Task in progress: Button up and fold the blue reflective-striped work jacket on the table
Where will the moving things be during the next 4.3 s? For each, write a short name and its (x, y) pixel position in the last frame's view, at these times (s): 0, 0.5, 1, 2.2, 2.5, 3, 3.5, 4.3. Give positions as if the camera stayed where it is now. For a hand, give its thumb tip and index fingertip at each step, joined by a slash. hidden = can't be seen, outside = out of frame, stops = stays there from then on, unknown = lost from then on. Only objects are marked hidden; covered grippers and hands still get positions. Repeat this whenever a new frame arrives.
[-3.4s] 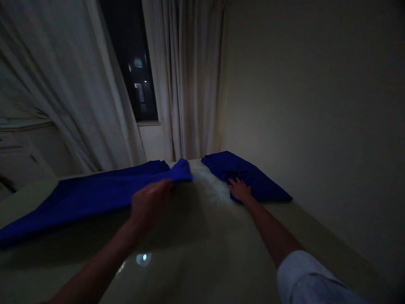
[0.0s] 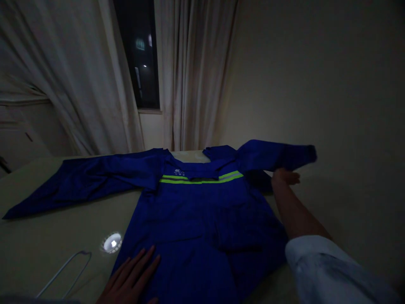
blue reflective-striped work jacket: (199, 215) (195, 216) (199, 217) (206, 228) (209, 221) stops
right hand: (271, 157)/(269, 157) (205, 173)/(210, 166) (211, 212)/(200, 194) (216, 261)/(212, 231) (226, 257)/(217, 246) (222, 253)/(223, 255) (222, 261)/(221, 260) (225, 248)/(221, 248)

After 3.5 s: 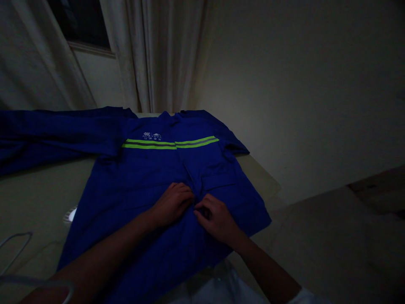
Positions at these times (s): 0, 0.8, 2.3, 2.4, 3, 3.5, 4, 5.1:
left hand: (193, 200)/(192, 206) (194, 198)/(194, 204) (189, 165)/(184, 167) (191, 166)/(185, 171) (188, 167)/(187, 172) (187, 165)/(187, 170) (188, 165)/(187, 169) (200, 171)/(207, 155)
right hand: (196, 211)/(195, 210) (199, 201)/(196, 202) (189, 177)/(188, 177) (189, 175)/(189, 176) (188, 174)/(188, 175) (187, 174)/(187, 175) (187, 174)/(190, 172) (189, 175)/(189, 168)

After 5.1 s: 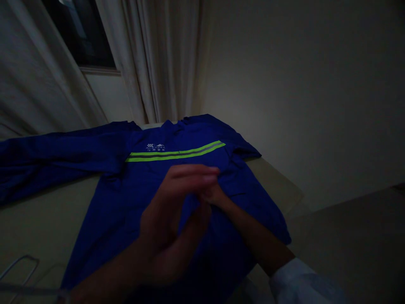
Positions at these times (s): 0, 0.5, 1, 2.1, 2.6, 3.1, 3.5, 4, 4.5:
blue reflective-striped work jacket: (187, 198) (187, 196) (190, 185) (192, 200) stops
right hand: (194, 187)/(194, 179) (194, 187)/(193, 180) (200, 181)/(197, 177) (210, 229)/(205, 219) (212, 224)/(210, 220) (209, 221)/(207, 223) (209, 221)/(208, 225) (205, 228)/(203, 221) (206, 230)/(200, 224)

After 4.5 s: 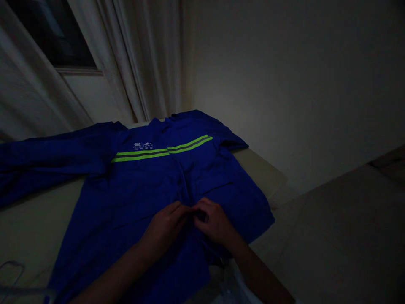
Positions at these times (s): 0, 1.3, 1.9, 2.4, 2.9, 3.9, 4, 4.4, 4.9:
left hand: (184, 216)/(192, 214) (181, 210)/(182, 216) (184, 219)/(188, 221) (184, 222)/(183, 228) (186, 216)/(185, 216) (179, 188)/(181, 189) stops
right hand: (195, 219)/(189, 214) (195, 212)/(190, 210) (190, 208)/(187, 208) (188, 209)/(189, 210) (191, 211)/(190, 213) (185, 184)/(185, 185) (184, 184)/(184, 186) (183, 184)/(183, 185) (183, 190)/(182, 186)

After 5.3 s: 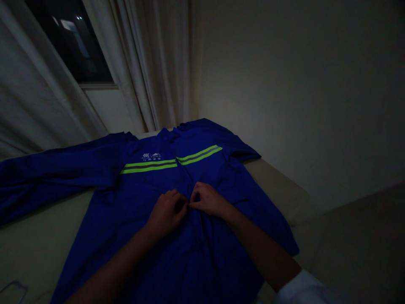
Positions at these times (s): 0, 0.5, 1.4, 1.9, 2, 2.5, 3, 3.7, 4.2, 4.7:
blue reflective-striped work jacket: (185, 205) (186, 206) (186, 205) (184, 204) (184, 204) (185, 206) (186, 206) (184, 209) (177, 196) (177, 195)
left hand: (186, 204)/(186, 205) (185, 206)/(187, 207) (186, 206)/(186, 206) (187, 205)/(185, 203) (186, 205)/(184, 204) (187, 201)/(183, 202) (185, 203)/(182, 203) (180, 204)/(187, 189) (188, 211)/(197, 194) (189, 211)/(197, 196)
right hand: (189, 206)/(191, 204) (191, 206)/(190, 202) (192, 206)/(190, 203) (189, 200)/(188, 199) (189, 200)/(188, 200) (187, 197)/(187, 197) (186, 200)/(187, 198) (189, 190)/(186, 180) (175, 131)/(178, 126) (183, 133)/(179, 128)

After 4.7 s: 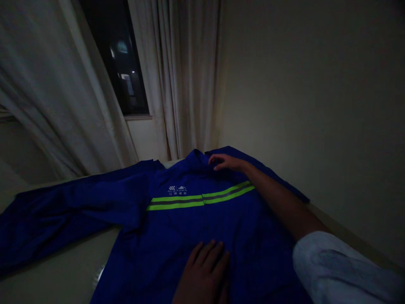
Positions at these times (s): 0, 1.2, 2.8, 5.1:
blue reflective-striped work jacket: (201, 243) (213, 260) (213, 285) (206, 263)
left hand: (221, 279)/(231, 255) (229, 293)/(237, 259) outside/(165, 290) (206, 225)/(201, 207)
right hand: (211, 166)/(206, 160) (294, 183)/(306, 186) outside/(274, 269) (283, 164)/(284, 162)

